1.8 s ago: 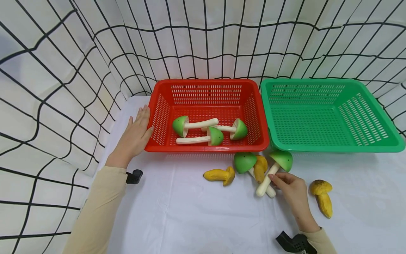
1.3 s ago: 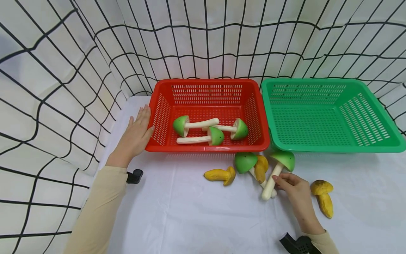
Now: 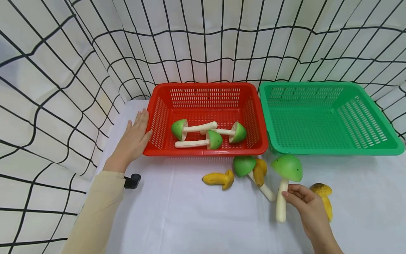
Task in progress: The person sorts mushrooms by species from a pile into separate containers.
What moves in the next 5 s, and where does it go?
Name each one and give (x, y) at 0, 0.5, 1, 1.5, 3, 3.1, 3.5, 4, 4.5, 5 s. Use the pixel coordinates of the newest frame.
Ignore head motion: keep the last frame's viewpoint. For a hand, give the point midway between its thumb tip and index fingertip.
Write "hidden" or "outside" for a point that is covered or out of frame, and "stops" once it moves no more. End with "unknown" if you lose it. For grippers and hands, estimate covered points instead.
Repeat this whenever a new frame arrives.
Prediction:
green-capped mushroom with white stem: (285, 182) (282, 177) (283, 152) (276, 131) (227, 97) (222, 98) (213, 106) (206, 112) (205, 109) (205, 117)
right hand: (274, 189) (273, 183) (274, 160) (268, 139) (223, 105) (218, 106) (210, 112) (203, 117) stops

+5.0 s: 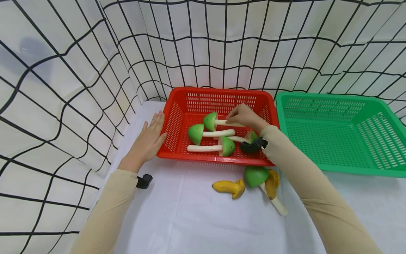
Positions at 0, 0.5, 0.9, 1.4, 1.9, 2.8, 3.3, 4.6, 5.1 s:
right hand: (218, 121) (218, 121) (222, 116) (242, 120) (263, 141) (283, 182) (279, 193) (268, 201) (267, 202)

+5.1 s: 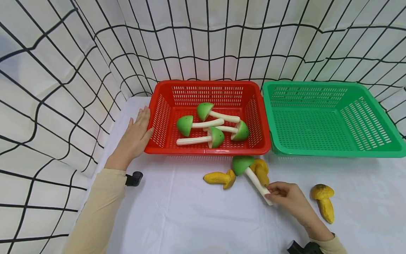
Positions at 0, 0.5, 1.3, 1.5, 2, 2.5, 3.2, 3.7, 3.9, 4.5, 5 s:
green-capped mushroom with white stem: (251, 174) (251, 174) (252, 176) (250, 177) (251, 174) (249, 165) (246, 157) (242, 151) (238, 146) (231, 124) (219, 117)
right hand: (257, 191) (260, 190) (262, 193) (261, 194) (262, 191) (260, 183) (258, 176) (253, 169) (250, 164) (240, 139) (228, 129)

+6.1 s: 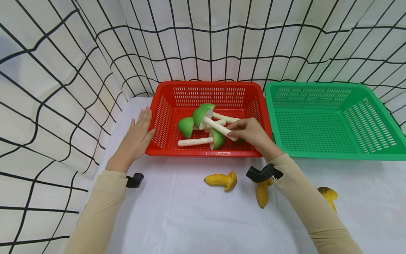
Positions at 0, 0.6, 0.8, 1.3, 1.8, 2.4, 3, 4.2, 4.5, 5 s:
right hand: (220, 131) (249, 128) (277, 129) (382, 132) (378, 125) stops

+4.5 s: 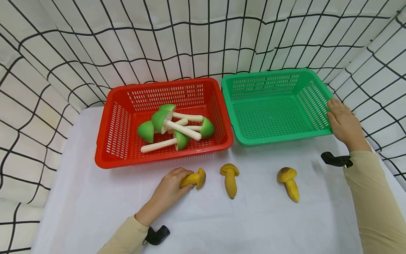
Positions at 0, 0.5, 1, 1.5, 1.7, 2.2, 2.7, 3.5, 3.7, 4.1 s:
yellow mushroom with curved stem: (192, 179) (194, 178) (202, 176) (211, 172) (216, 168) (232, 152) (242, 127) (267, 115) (271, 118) (270, 124)
left hand: (185, 180) (187, 179) (195, 176) (204, 172) (208, 169) (224, 153) (234, 129) (256, 117) (259, 121) (257, 125)

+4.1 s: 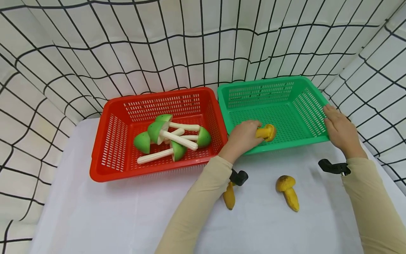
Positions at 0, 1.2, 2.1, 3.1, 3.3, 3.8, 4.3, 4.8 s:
yellow mushroom with curved stem: (264, 133) (237, 134) stops
left hand: (254, 133) (251, 131) (231, 171) (218, 190) (220, 190) (222, 191) stops

